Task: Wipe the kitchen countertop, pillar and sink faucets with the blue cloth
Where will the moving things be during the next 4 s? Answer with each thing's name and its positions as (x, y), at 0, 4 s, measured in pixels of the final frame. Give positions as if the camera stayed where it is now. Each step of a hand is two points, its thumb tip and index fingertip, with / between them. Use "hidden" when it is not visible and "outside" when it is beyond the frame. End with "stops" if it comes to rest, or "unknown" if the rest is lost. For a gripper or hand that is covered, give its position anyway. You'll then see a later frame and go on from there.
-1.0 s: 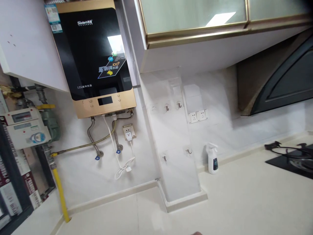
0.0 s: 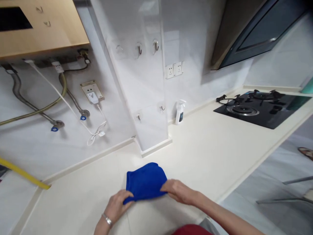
blue cloth: (146, 182) (136, 164)
left hand: (131, 201)/(134, 198) (138, 156)/(136, 151)

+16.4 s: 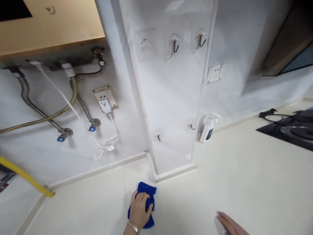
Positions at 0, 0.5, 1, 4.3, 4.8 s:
blue cloth: (143, 205) (144, 172) (144, 172) (76, 196) (107, 185)
left hand: (150, 202)/(151, 198) (149, 171)/(148, 165) (149, 170)/(148, 163) (84, 187)/(78, 187) (114, 180)/(109, 175)

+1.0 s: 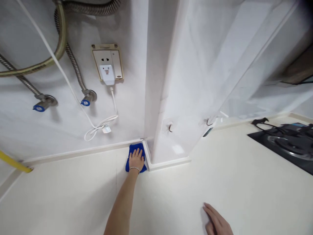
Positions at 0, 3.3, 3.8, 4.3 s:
blue cloth: (136, 158) (57, 173) (94, 166) (131, 164)
left hand: (143, 157)/(142, 150) (68, 166)/(60, 164) (103, 162)/(98, 156) (139, 164)/(138, 155)

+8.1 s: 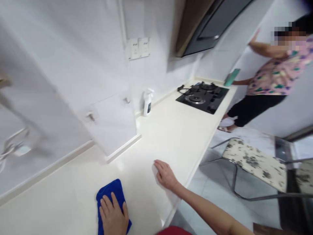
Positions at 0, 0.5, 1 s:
blue cloth: (112, 208) (139, 170) (149, 160)
left hand: (122, 206)/(111, 195) (146, 178)/(141, 166) (154, 161)/(149, 153)
right hand: (159, 174)/(154, 165) (157, 173)/(153, 161) (170, 174)/(164, 168)

